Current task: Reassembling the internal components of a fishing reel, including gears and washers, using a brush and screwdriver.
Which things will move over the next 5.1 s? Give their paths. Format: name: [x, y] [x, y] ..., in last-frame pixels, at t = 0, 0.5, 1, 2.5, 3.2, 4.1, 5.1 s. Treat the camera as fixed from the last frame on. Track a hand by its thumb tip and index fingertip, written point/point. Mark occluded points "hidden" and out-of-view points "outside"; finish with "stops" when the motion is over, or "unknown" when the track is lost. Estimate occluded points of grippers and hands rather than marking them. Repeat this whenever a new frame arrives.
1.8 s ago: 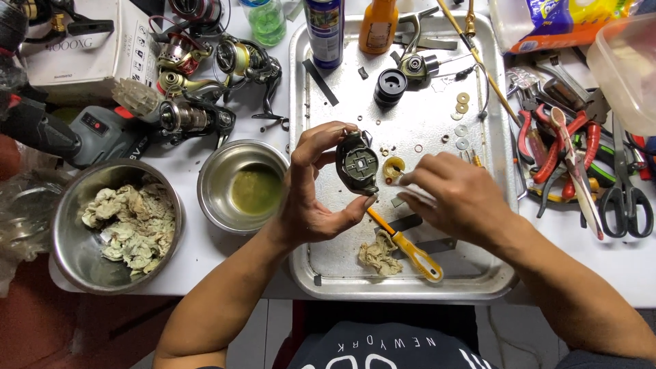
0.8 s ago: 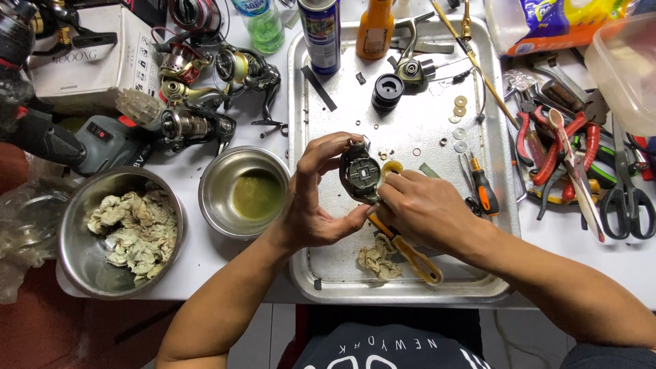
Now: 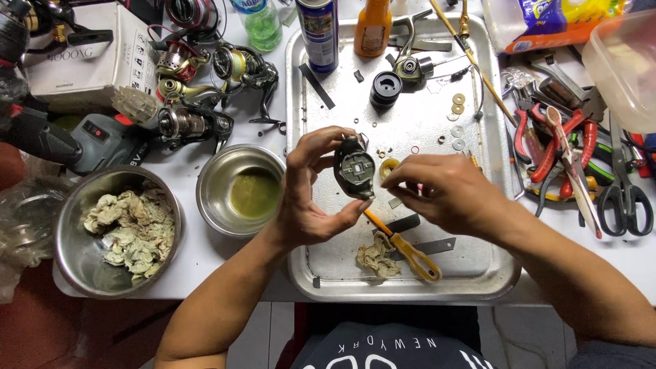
black fishing reel rotor: [356, 168] [357, 170] [355, 168] [353, 166] [360, 169] [384, 218] [385, 212]
small pink-handled brush: [419, 189] hidden hidden [415, 186] hidden [431, 196] [433, 200]
left hand: [372, 202]/[335, 131] [373, 202]/[333, 132] [369, 201]/[328, 129] [366, 198]/[313, 126] [373, 200]/[331, 131] [375, 253]/[369, 150] [375, 247]/[361, 147]
right hand: [396, 188]/[387, 188] [386, 193]/[384, 187] [386, 198]/[376, 193] [386, 189]/[380, 175] [395, 202]/[387, 184] [408, 220]/[392, 216] [424, 212]/[414, 200]

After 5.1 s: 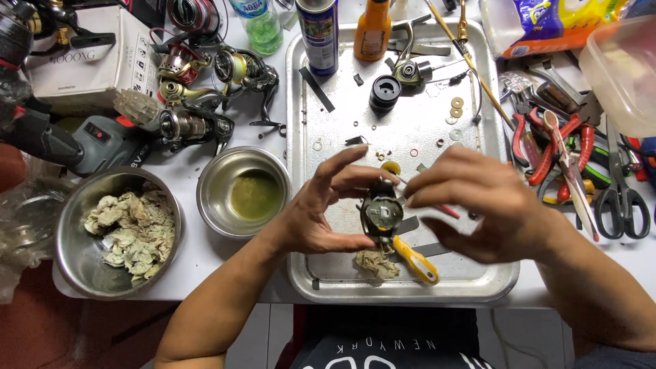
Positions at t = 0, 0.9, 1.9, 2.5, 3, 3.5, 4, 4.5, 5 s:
black fishing reel rotor: [383, 213] [366, 178] [373, 187] [375, 189] [375, 191] [376, 192] [376, 193] [376, 193] [360, 172]
small pink-handled brush: [430, 202] [431, 160] [447, 204] [451, 177] [442, 164] [451, 169] [452, 172] [446, 185] [500, 140]
left hand: [373, 248]/[359, 149] [374, 210]/[337, 134] [376, 220]/[346, 140] [378, 223]/[347, 144] [379, 225]/[349, 146] [378, 225]/[347, 146] [378, 227]/[348, 148] [379, 227]/[350, 148] [371, 206]/[325, 133]
right hand: [422, 214]/[411, 202] [433, 178]/[436, 151] [420, 206]/[405, 200] [430, 186]/[409, 182] [428, 167]/[410, 175] [436, 177]/[416, 176] [437, 177]/[418, 179] [434, 187]/[412, 189] [477, 145]/[461, 139]

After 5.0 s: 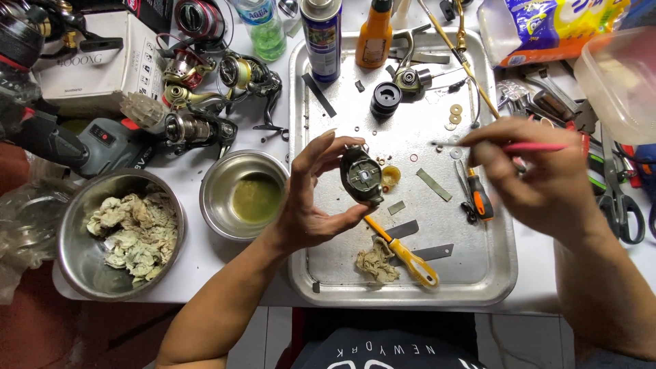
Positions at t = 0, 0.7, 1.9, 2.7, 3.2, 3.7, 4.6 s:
black fishing reel rotor: [363, 176] [365, 174] [350, 173] [355, 172] [363, 179] [390, 204] [461, 142]
small pink-handled brush: [499, 147] [392, 206] [334, 205] [410, 194] [412, 195] [421, 208] [421, 208]
left hand: [373, 209]/[330, 137] [375, 203]/[334, 135] [362, 201]/[312, 139] [369, 197]/[317, 134] [374, 207]/[330, 138] [390, 233]/[360, 154] [346, 187]/[337, 201]
right hand: [476, 150]/[461, 145] [413, 223]/[390, 213] [353, 223]/[367, 227] [411, 202]/[419, 199] [408, 206]/[420, 190] [402, 235]/[397, 164] [465, 173]/[485, 113]

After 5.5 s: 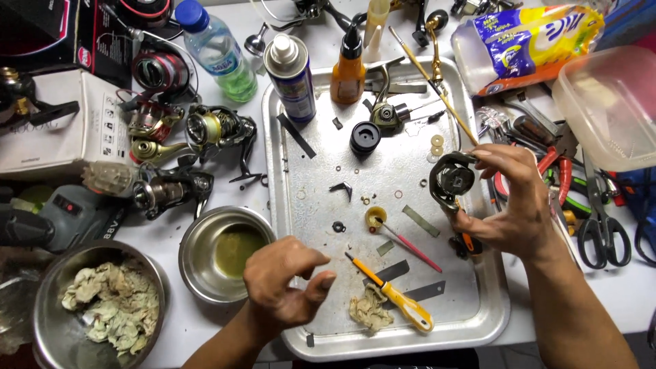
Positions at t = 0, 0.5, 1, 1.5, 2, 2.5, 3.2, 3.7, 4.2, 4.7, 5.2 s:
black fishing reel rotor: [453, 179] [460, 168] [442, 206] [416, 274] [414, 291] [397, 257] [398, 268] [397, 265] [397, 263] [345, 215] [327, 204]
left hand: [332, 275]/[328, 266] [346, 278]/[335, 271] [355, 254]/[346, 239] [395, 277]/[397, 216] [402, 319]/[401, 238] [390, 284]/[384, 247] [392, 295]/[383, 263] [393, 290]/[386, 262] [391, 283]/[385, 254] [349, 246]/[326, 207] [337, 233]/[307, 196]
right hand: [452, 213]/[484, 154] [455, 201]/[493, 147] [439, 229]/[468, 179] [448, 314]/[414, 231] [441, 324]/[403, 249] [424, 268]/[420, 233] [423, 273]/[421, 246] [419, 268]/[419, 244] [417, 265]/[418, 244] [442, 225]/[432, 233] [437, 210]/[441, 198]

